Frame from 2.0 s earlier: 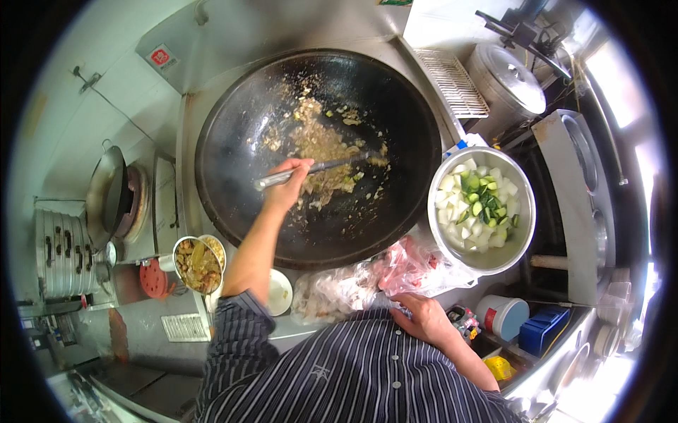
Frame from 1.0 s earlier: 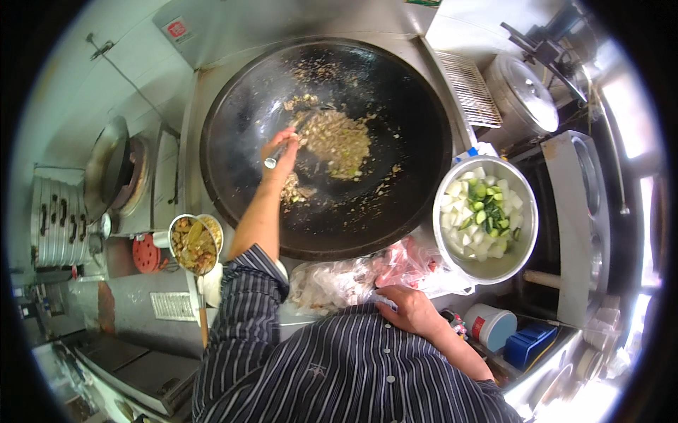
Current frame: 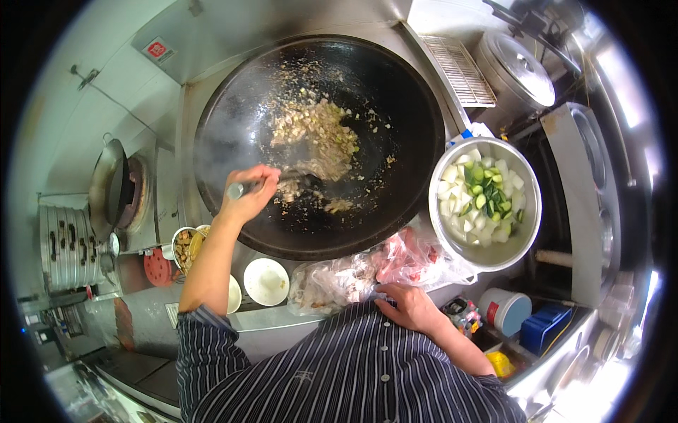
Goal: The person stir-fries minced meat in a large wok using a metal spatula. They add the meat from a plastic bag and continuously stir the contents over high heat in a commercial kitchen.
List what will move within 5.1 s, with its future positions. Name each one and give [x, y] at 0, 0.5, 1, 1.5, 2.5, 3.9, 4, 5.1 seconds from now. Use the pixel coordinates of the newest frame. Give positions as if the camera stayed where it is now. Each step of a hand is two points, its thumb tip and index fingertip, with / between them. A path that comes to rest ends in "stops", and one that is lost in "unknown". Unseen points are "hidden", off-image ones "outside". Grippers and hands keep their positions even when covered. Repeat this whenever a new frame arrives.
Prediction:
metal spatula: [275, 180] [296, 189] [312, 165] [308, 131] [295, 153] [298, 137] [311, 145] [300, 132]
left hand: [276, 174]/[276, 171] [284, 182]/[286, 180] [291, 165]/[295, 161] [293, 136]/[295, 135] [287, 150]/[289, 149] [299, 140]/[299, 136] [306, 151]/[308, 146] [285, 131]/[290, 132]

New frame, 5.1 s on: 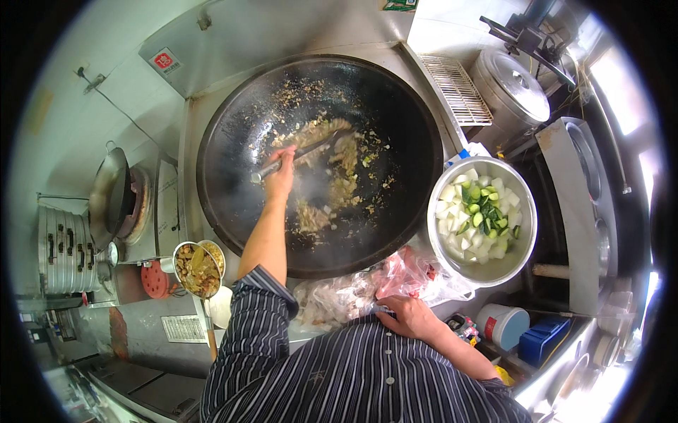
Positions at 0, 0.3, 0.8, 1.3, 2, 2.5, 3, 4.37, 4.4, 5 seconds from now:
metal spatula: [303, 152] [286, 200] [309, 164] [297, 187] [269, 203] [292, 213] [307, 171] [295, 182] [292, 188] [302, 168]
left hand: [289, 151]/[293, 152] [278, 191]/[280, 192] [303, 163]/[303, 162] [284, 178]/[286, 185] [271, 196]/[274, 196] [283, 211]/[288, 214] [295, 178]/[300, 176] [279, 184]/[283, 188] [274, 188]/[278, 193] [280, 167]/[286, 169]

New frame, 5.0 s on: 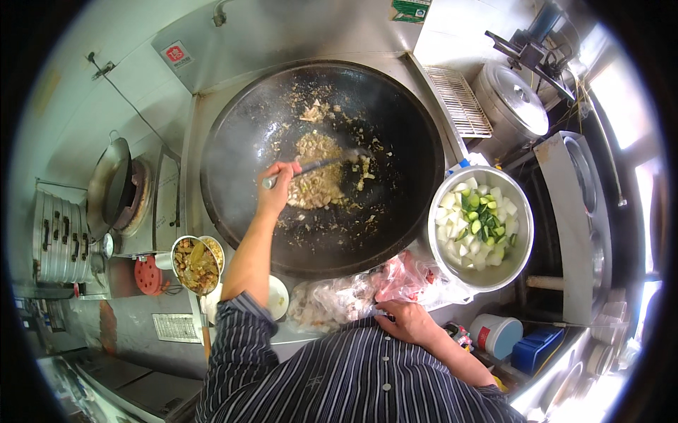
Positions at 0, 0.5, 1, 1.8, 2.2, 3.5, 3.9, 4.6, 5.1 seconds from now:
metal spatula: [309, 168] [288, 154] [280, 166] [307, 155] [285, 182] [283, 192] [313, 175] [304, 186] [301, 150]
left hand: [288, 166]/[293, 168] [282, 157]/[287, 159] [273, 163]/[281, 166] [285, 160]/[290, 159] [270, 169]/[275, 175] [271, 172]/[276, 181] [287, 171]/[296, 173] [282, 181]/[288, 186] [299, 152]/[301, 153]

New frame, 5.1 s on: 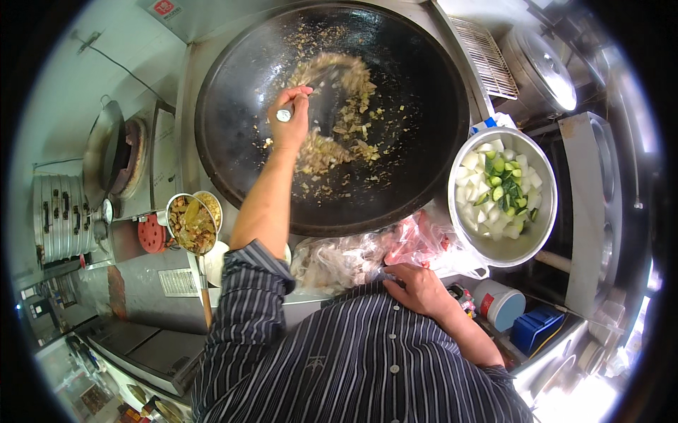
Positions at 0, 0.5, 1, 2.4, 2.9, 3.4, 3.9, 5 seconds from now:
metal spatula: [306, 92] [275, 124] [297, 147] [277, 124] [294, 146] [314, 126] [308, 87] [272, 128]
left hand: [303, 94]/[306, 95] [273, 117]/[275, 122] [281, 132]/[288, 140] [274, 112]/[277, 116] [267, 126]/[269, 138] [294, 120]/[300, 126] [273, 90]/[279, 93] [255, 112]/[258, 117]

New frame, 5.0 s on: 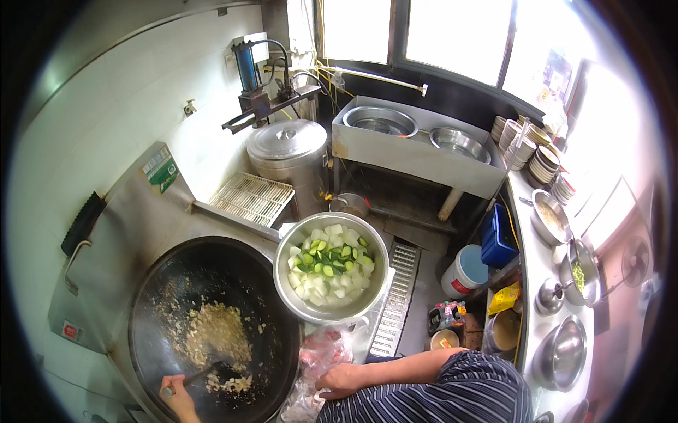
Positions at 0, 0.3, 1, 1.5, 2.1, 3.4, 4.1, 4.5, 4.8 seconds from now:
metal spatula: [191, 380] [208, 334] [208, 350] [189, 349] [175, 349] hidden hidden hidden [280, 374]
left hand: [175, 378]/[179, 379] [190, 356]/[193, 353] [195, 362]/[201, 360] [187, 357]/[190, 355] [179, 357]/[180, 355] [242, 368]/[235, 370] [284, 366]/[272, 369] [290, 367]/[278, 369] [304, 368]/[291, 367]
right hand: [324, 396]/[324, 390] [325, 396]/[325, 389] [332, 398]/[325, 389] [331, 394]/[325, 384] [333, 394]/[326, 386] [356, 386]/[358, 381] [398, 352]/[395, 351] [400, 355]/[398, 352] [412, 365]/[398, 355]

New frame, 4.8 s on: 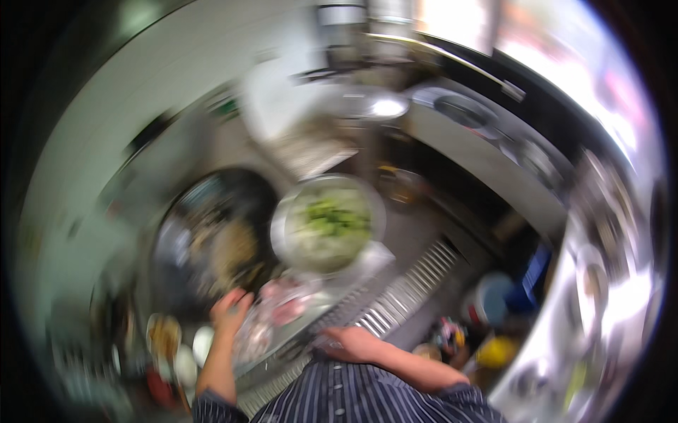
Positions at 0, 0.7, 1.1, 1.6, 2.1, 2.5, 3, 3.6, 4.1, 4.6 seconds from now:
metal spatula: [229, 291] [218, 296] [214, 253] [233, 262] [204, 261] [218, 241] [226, 251] [212, 266] [205, 231] [222, 239]
left hand: [249, 296]/[242, 291] [238, 376]/[234, 371] [252, 399]/[255, 404] [229, 381]/[243, 391] [224, 383]/[232, 398] [225, 373]/[232, 390] [223, 370]/[231, 388] [225, 377]/[232, 394] stops
right hand: [327, 348]/[324, 331] [226, 297]/[226, 293] [217, 259]/[215, 255] [242, 255]/[239, 255] [214, 258]/[212, 258] [222, 226]/[221, 226] [221, 218]/[223, 218] [225, 253]/[223, 253] [216, 224]/[214, 223] [227, 224]/[228, 226]

